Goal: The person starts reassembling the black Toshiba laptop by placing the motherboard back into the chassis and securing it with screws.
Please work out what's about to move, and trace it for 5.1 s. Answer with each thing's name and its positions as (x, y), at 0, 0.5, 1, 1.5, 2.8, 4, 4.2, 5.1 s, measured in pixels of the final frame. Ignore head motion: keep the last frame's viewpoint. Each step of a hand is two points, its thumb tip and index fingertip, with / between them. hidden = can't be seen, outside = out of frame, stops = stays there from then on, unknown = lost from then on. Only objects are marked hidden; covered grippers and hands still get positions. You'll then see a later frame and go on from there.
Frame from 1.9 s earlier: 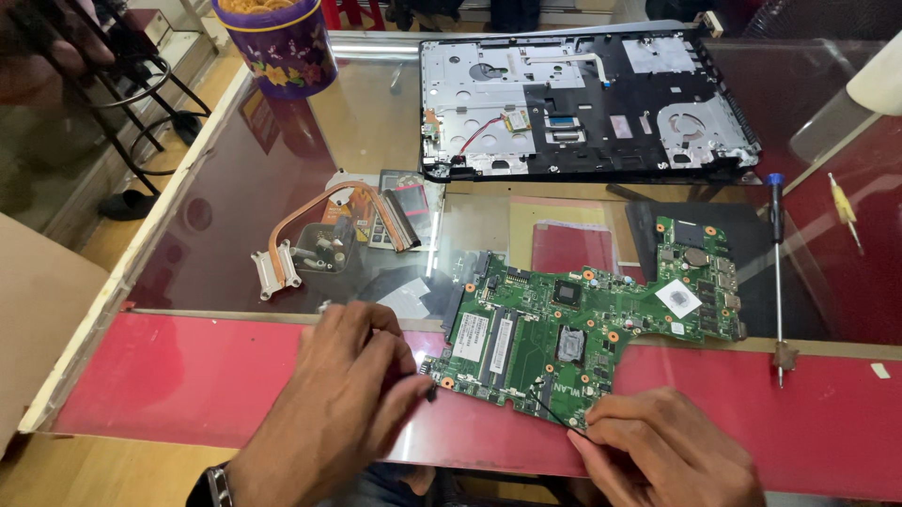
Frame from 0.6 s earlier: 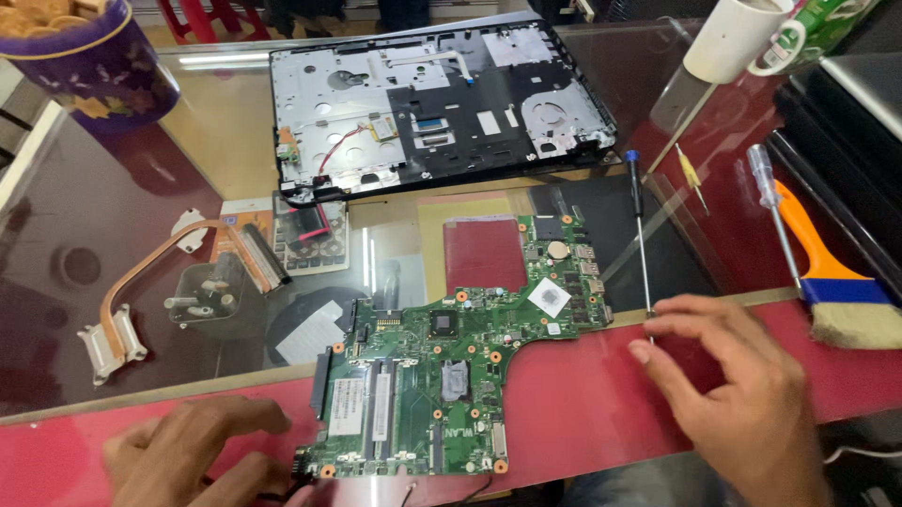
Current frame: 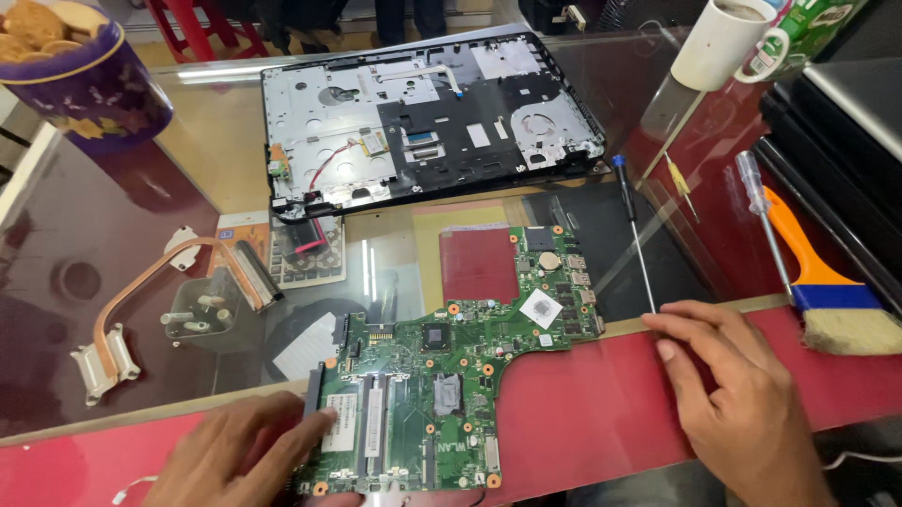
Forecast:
copper heat pipe heatsink: (162, 262) (162, 262) (162, 262) (162, 262) (162, 262) (181, 250) (151, 253) (99, 266)
left hand: (351, 504)/(325, 420) (353, 486)/(306, 446) (370, 505)/(332, 391) (368, 167)/(339, 145) (362, 127)/(375, 77) (159, 326)/(170, 294) (138, 324)/(135, 295) outside/(414, 346)
right hand: (670, 353)/(650, 328) (662, 348)/(664, 331) (654, 352)/(662, 331) (657, 344)/(664, 328) (654, 344)/(661, 336) (654, 345)/(662, 330) (657, 343)/(663, 331) (673, 353)/(663, 340)

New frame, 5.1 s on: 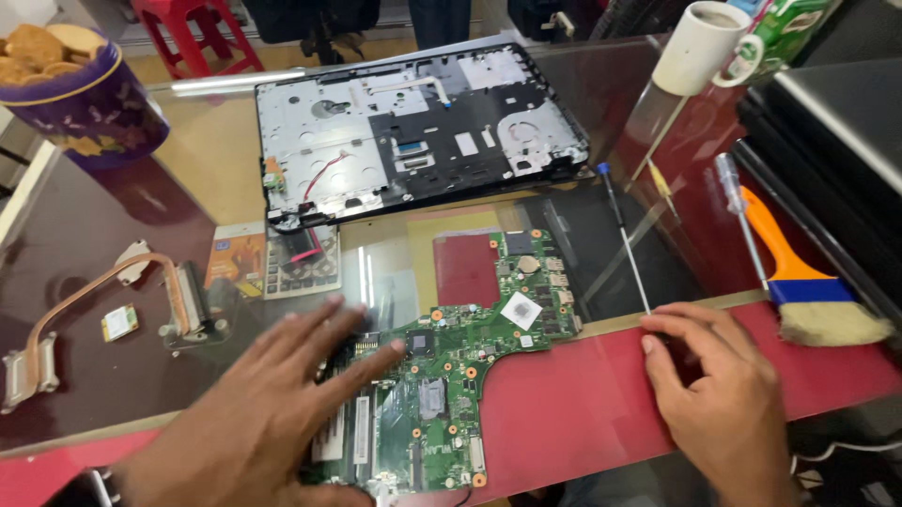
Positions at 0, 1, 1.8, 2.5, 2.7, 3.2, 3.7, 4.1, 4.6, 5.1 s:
green laptop motherboard: (430, 362) (469, 375) (491, 294) (449, 235) (467, 216) (450, 227) (445, 233) (442, 222) (440, 233) (436, 220)
orange-handled paintbrush: (801, 282) (801, 282) (801, 282) (790, 242) (768, 234) (777, 252) (433, 381) (441, 354) (671, 133) (471, 272)
left hand: outside/(408, 344) (402, 425)/(375, 358) (375, 417)/(357, 356) (352, 324)/(338, 298) (380, 292)/(381, 242) (378, 298)/(349, 280) (355, 287)/(386, 239) (351, 272)/(370, 262) (348, 278)/(370, 258) (328, 266)/(346, 262)
right hand: (657, 345)/(648, 332) (606, 396)/(628, 303) (610, 243)/(621, 248) (772, 263)/(795, 254) (782, 265)/(797, 250) (816, 285)/(858, 182) (461, 398)/(431, 379) (469, 375)/(437, 363) (677, 186)/(653, 158) (522, 371)/(490, 274)

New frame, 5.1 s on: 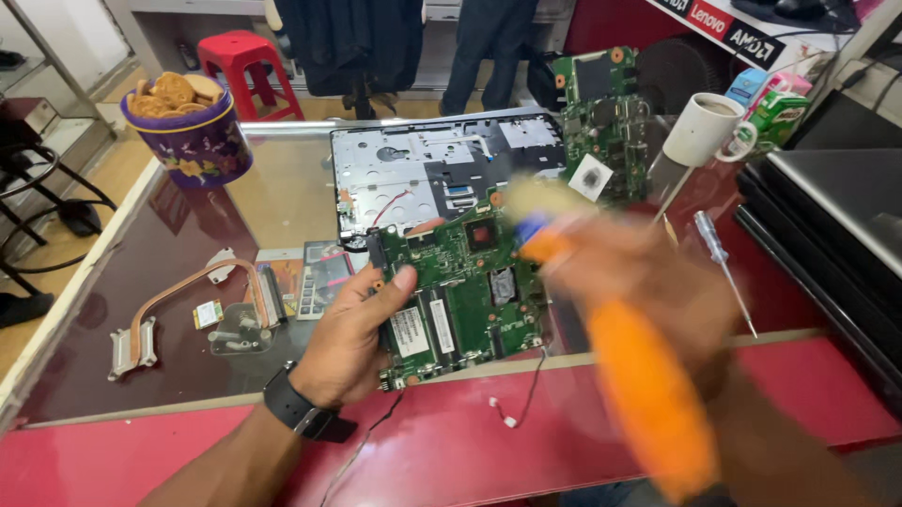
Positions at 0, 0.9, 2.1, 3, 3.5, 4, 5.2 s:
green laptop motherboard: (495, 251) (506, 238) (493, 290) (517, 304) (544, 318) (546, 319) (483, 254)
orange-handled paintbrush: (571, 268) (812, 319) (560, 288) (595, 323) (873, 253) outside (726, 310)
left hand: (408, 279)/(418, 279) (439, 321)/(471, 296) (478, 358)/(498, 338) (493, 390)/(511, 362) (499, 394)/(518, 379) (495, 403)/(517, 383) (419, 301)/(409, 257)
right hand: (589, 350)/(563, 282) (799, 247)/(733, 291) (565, 281)/(554, 259) (590, 320)/(567, 299) (775, 232)/(820, 204) outside (718, 307)/(723, 289)

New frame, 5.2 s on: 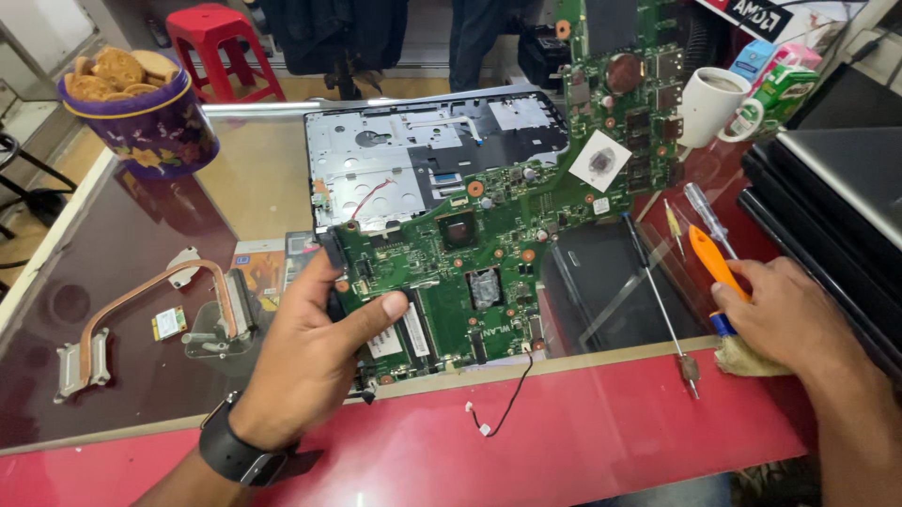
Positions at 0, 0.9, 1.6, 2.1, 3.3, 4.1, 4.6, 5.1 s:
green laptop motherboard: (476, 248) (508, 286) (490, 281) (490, 290) (477, 362) (474, 373) stops
left hand: (404, 303)/(393, 251) (430, 327)/(429, 275) (406, 329)/(417, 281) (405, 332)/(421, 286) (396, 374)/(396, 337) (409, 375)/(405, 349) (131, 291)/(140, 275) (121, 324)/(103, 329)
right hand: (725, 296)/(730, 276) (742, 263)/(700, 224) (646, 231)/(638, 242) (641, 247)/(636, 253) (593, 309)/(574, 256) (590, 307)/(574, 259) (590, 308)/(575, 274) (583, 300)/(574, 275)

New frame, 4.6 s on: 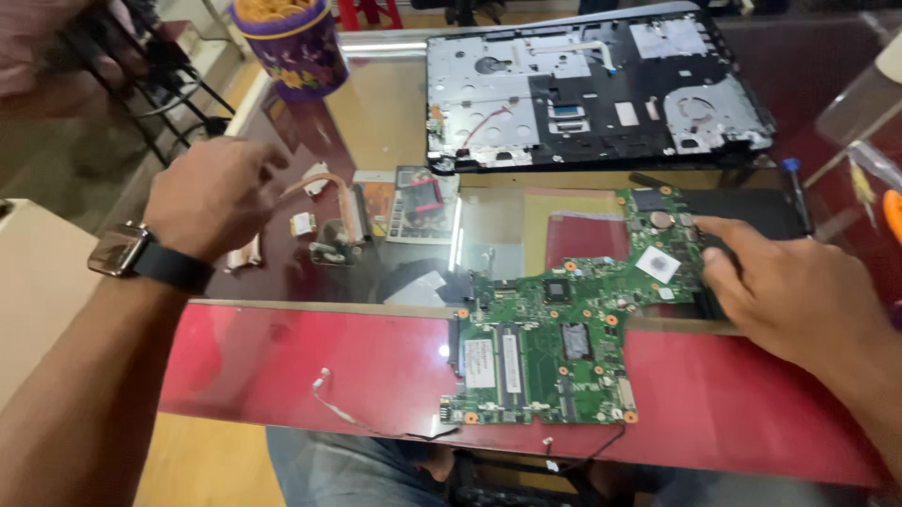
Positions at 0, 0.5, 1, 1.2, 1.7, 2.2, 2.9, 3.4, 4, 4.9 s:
copper heat pipe heatsink: (296, 187) (291, 189) (288, 173) (277, 174) (341, 138) (532, 215) (611, 245) (614, 263) (616, 246) (609, 281)
left hand: (280, 192)/(287, 180) (271, 222)/(258, 224) (260, 204)/(255, 209) (251, 198)/(251, 212) (298, 175)/(297, 187) (491, 233)/(494, 247) (570, 252)/(561, 262) (571, 267)/(564, 276) (551, 324)/(576, 285) (564, 412)/(562, 337)
right hand: (720, 271)/(709, 231) (714, 261)/(706, 233) (712, 267)/(705, 238) (713, 266)/(709, 237) (780, 220)/(764, 212) (730, 252)/(710, 254) (720, 262)/(686, 246) (690, 298)/(663, 288) (699, 273)/(678, 262) (687, 296)/(684, 293)

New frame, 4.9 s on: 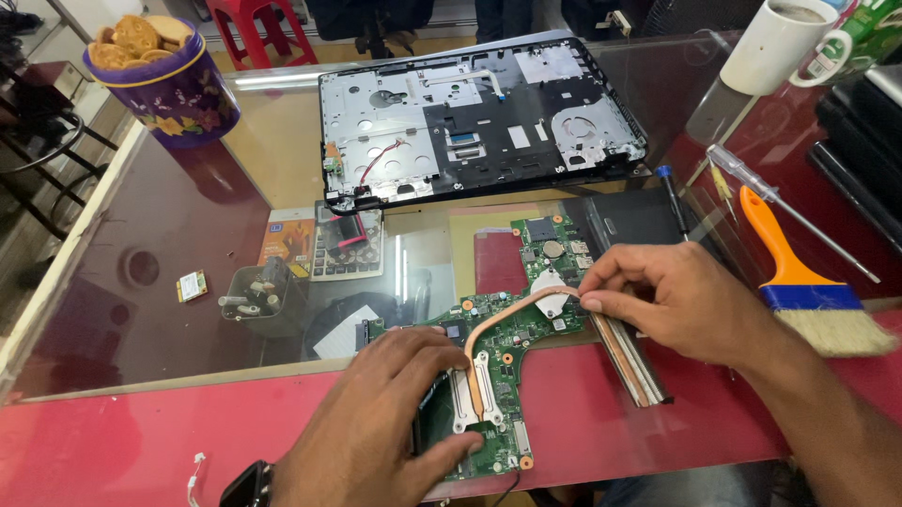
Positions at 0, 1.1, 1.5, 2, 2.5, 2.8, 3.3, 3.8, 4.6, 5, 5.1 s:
copper heat pipe heatsink: (516, 306) (512, 308) (510, 308) (509, 303) (509, 299) (511, 302) (510, 297) (500, 288) (516, 292) (529, 285) (542, 271)
left hand: (481, 454)/(470, 375) (443, 432)/(470, 372) (450, 438)/(466, 373) (468, 441)/(462, 368) (464, 433)/(471, 384) (466, 430)/(470, 384) (460, 424)/(470, 386) (445, 391)/(451, 355) (463, 421)/(457, 335) (472, 407)/(475, 350) (481, 368)/(487, 326)
right hand: (586, 311)/(584, 308) (584, 319)/(583, 316) (583, 320)/(582, 314) (581, 325)/(574, 305) (619, 326)/(602, 289) (611, 416)/(623, 322) (619, 361)/(621, 326) (622, 351)/(626, 324) (614, 383)/(663, 361) (650, 390)/(687, 344) (690, 332)/(727, 295)

